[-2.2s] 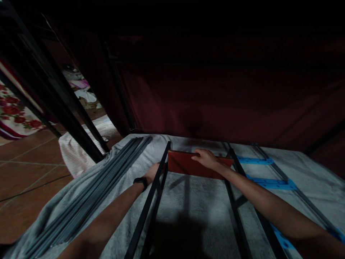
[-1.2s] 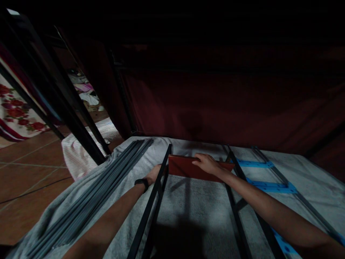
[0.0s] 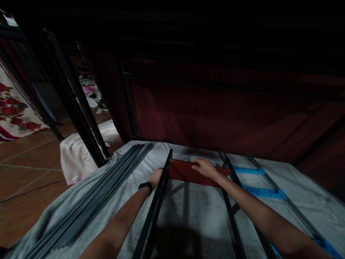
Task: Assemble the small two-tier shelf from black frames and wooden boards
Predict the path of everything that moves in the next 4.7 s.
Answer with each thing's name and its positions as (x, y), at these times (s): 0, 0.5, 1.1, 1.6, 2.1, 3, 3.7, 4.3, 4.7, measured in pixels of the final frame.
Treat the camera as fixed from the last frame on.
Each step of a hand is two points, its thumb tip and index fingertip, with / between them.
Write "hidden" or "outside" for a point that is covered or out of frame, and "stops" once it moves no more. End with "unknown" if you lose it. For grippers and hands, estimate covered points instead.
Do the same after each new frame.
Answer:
small metal screw: hidden hidden hidden (124, 213) (141, 191) (164, 161) stops
right hand: (193, 167)/(193, 165) (193, 167)/(193, 166) (194, 167)/(193, 165) (194, 169)/(191, 165) (194, 167)/(192, 166) (194, 167)/(191, 165) (194, 167)/(190, 165) (180, 165)/(177, 162) (172, 164)/(170, 164)

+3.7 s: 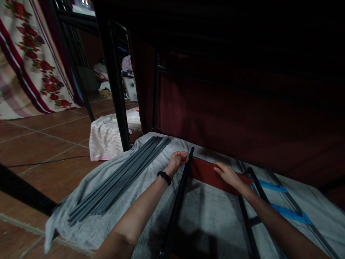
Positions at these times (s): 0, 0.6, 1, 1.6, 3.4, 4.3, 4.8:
right hand: (215, 168)/(211, 165) (202, 164)/(198, 160) (194, 161)/(191, 161) (193, 161)/(191, 160) (206, 168)/(202, 160) stops

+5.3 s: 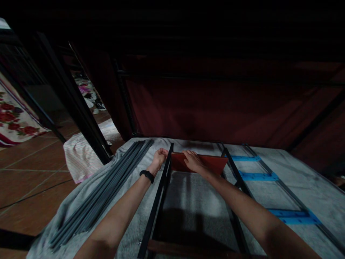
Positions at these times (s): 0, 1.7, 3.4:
left hand: (170, 152)/(167, 153) (170, 153)/(168, 154) (140, 181)/(139, 180)
right hand: (185, 160)/(181, 154) (186, 159)/(181, 154) (224, 169)/(220, 160)

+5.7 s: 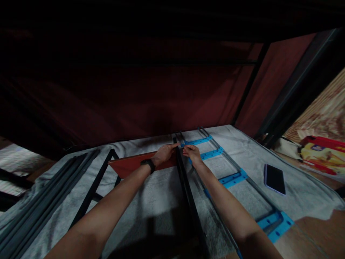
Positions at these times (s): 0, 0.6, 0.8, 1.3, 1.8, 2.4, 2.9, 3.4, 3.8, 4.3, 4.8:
black metal side frame: (187, 191) (187, 191) (187, 191) (187, 191) (184, 183) (176, 182) stops
small metal screw: (185, 151) (179, 147) (178, 147) stops
left hand: (173, 151)/(180, 144) (173, 150)/(178, 145) (173, 151)/(176, 144) (173, 151)/(175, 153) stops

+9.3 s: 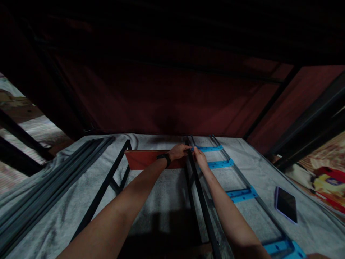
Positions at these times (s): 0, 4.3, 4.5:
black metal side frame: (113, 185) (106, 196) (105, 200)
black metal side frame: (197, 190) hidden (198, 198)
dark brown wooden shelf board: hidden (157, 248) (150, 253)
left hand: (188, 155)/(194, 150) (125, 148)/(128, 154) (124, 149)/(128, 152)

